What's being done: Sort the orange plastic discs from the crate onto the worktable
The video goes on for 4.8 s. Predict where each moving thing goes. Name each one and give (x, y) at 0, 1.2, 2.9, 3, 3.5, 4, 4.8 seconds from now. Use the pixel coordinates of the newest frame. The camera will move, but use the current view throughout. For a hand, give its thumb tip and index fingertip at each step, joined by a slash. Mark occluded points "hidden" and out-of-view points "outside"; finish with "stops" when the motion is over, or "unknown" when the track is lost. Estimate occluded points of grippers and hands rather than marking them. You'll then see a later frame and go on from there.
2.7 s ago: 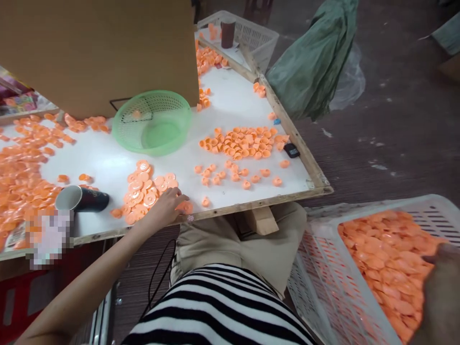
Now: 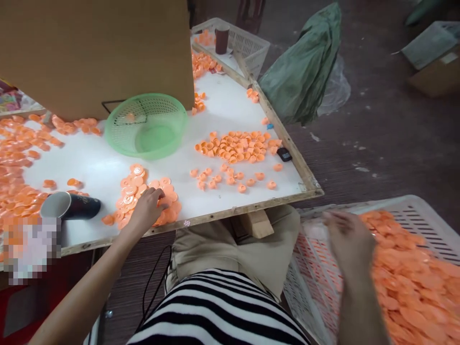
orange plastic disc: (162, 201) (206, 200) hidden hidden hidden hidden hidden
orange plastic disc: hidden hidden hidden hidden (178, 194) (199, 197) (203, 196)
small orange plastic cap: (201, 185) (201, 185) (201, 185) (201, 185) (200, 185) (211, 196) (206, 196)
left hand: (165, 204)/(164, 201) (208, 198)/(205, 199) (189, 197)/(188, 195) (181, 195)/(181, 192) (179, 198)/(177, 192) (198, 196)/(195, 194) (208, 195)/(202, 195)

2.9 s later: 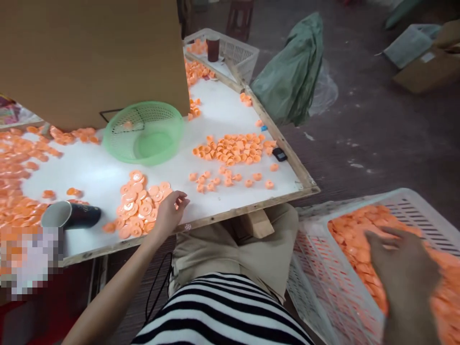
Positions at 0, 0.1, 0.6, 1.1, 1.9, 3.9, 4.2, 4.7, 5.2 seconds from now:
orange plastic disc: hidden hidden (178, 197) (198, 199) (202, 198) hidden hidden hidden hidden
orange plastic disc: hidden hidden hidden hidden hidden (168, 193) (183, 191) (194, 205) (199, 201)
small orange plastic cap: (201, 188) (201, 188) (199, 187) (210, 198) (206, 198) hidden hidden hidden hidden
small orange plastic cap: (211, 187) (211, 187) (211, 187) (211, 187) (211, 187) (211, 187) (207, 189) (203, 202) hidden
left hand: (189, 199)/(188, 197) (180, 198)/(180, 195) (179, 202)/(177, 195) (198, 198)/(194, 196) (207, 196)/(201, 197) (169, 194)/(165, 190) (184, 192)/(180, 188) (196, 203)/(193, 201) (199, 199)/(197, 202)

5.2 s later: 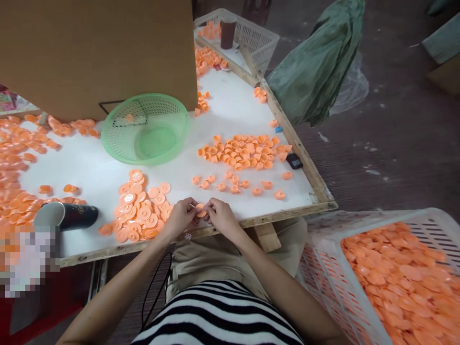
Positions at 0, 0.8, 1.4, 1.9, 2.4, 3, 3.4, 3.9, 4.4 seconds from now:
orange plastic disc: hidden hidden hidden (164, 191) (198, 204) (209, 199) stops
small orange plastic cap: (234, 189) (234, 189) (234, 189) (234, 189) (233, 191) (215, 197) hidden hidden hidden
left hand: (202, 208)/(200, 211) (203, 208)/(199, 210) (203, 211)/(199, 213) (163, 192)/(163, 188) (197, 206)/(197, 200) (207, 200)/(207, 197) (215, 199)/(207, 198) (212, 197)/(207, 200) (217, 198)/(208, 199)
right hand: (204, 207)/(206, 213) (203, 208)/(205, 211) (201, 212)/(204, 214) outside/(459, 261) (235, 199)/(230, 190) (212, 200)/(212, 200) (210, 199)/(213, 200) (213, 198)/(215, 200) (210, 200)/(215, 201)

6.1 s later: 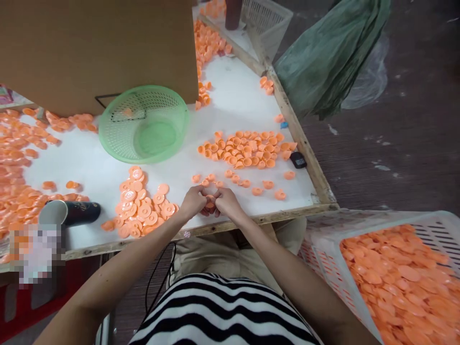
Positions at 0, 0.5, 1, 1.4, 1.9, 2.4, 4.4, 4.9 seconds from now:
orange plastic disc: (210, 202) (249, 205) hidden hidden hidden hidden hidden hidden
orange plastic disc: hidden hidden (161, 188) (163, 196) (193, 203) (203, 203) hidden hidden
orange plastic disc: hidden hidden hidden hidden hidden hidden (164, 209) (175, 213)
small orange plastic cap: (218, 183) (218, 183) (218, 183) (218, 183) (231, 188) (212, 193) hidden hidden
left hand: (213, 199)/(207, 197) (198, 197)/(195, 195) (162, 191)/(157, 188) (164, 198)/(157, 193) (195, 205)/(193, 201) (205, 204)/(201, 199) (167, 211)/(165, 203) (169, 214)/(175, 212)
right hand: (208, 200)/(213, 200) (256, 208)/(257, 208) unknown

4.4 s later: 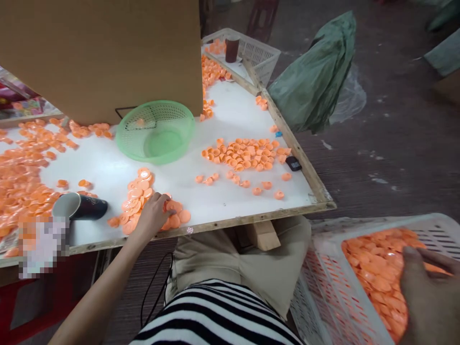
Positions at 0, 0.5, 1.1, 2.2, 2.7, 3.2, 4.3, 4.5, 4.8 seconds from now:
orange plastic disc: (170, 205) (181, 207) (205, 202) (208, 198) (215, 203) hidden hidden hidden hidden
small orange plastic cap: (209, 180) (208, 182) (211, 200) hidden hidden hidden hidden hidden hidden
left hand: (173, 208)/(171, 201) (175, 208)/(181, 207) (206, 201)/(207, 195) (214, 193)/(207, 196) (213, 198)/(211, 198) (199, 184)/(204, 178) (196, 197)/(196, 205) (199, 196)/(198, 204) (203, 193)/(203, 196)
right hand: (404, 241)/(399, 245) (209, 191)/(202, 181) (207, 198)/(208, 202) (210, 197)/(211, 197) (218, 196)/(219, 199) (432, 272)/(427, 268) (212, 196)/(210, 194) (207, 199)/(207, 198) (206, 197)/(207, 196)

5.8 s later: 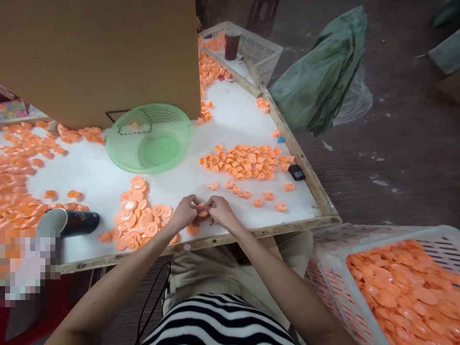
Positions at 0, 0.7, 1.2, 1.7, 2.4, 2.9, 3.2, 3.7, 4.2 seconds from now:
orange plastic disc: (193, 228) (193, 228) (193, 233) (199, 218) (199, 217) (199, 218) (199, 217) hidden hidden
small orange plastic cap: (213, 187) (213, 187) (207, 198) (205, 211) hidden hidden hidden hidden hidden
left hand: (209, 205)/(200, 207) (190, 226)/(190, 218) (191, 231)/(192, 229) (201, 214)/(196, 214) (202, 216)/(198, 216) (204, 215)/(198, 216) (203, 214)/(198, 215) (188, 214)/(188, 210) (173, 225)/(174, 223)
right hand: (203, 207)/(205, 207) (335, 245)/(331, 241) (210, 200)/(201, 195) (203, 212)/(202, 212) (201, 215)/(202, 215) (199, 215)/(200, 214) (198, 214)/(200, 213) (384, 263)/(388, 267) (217, 185)/(213, 177)

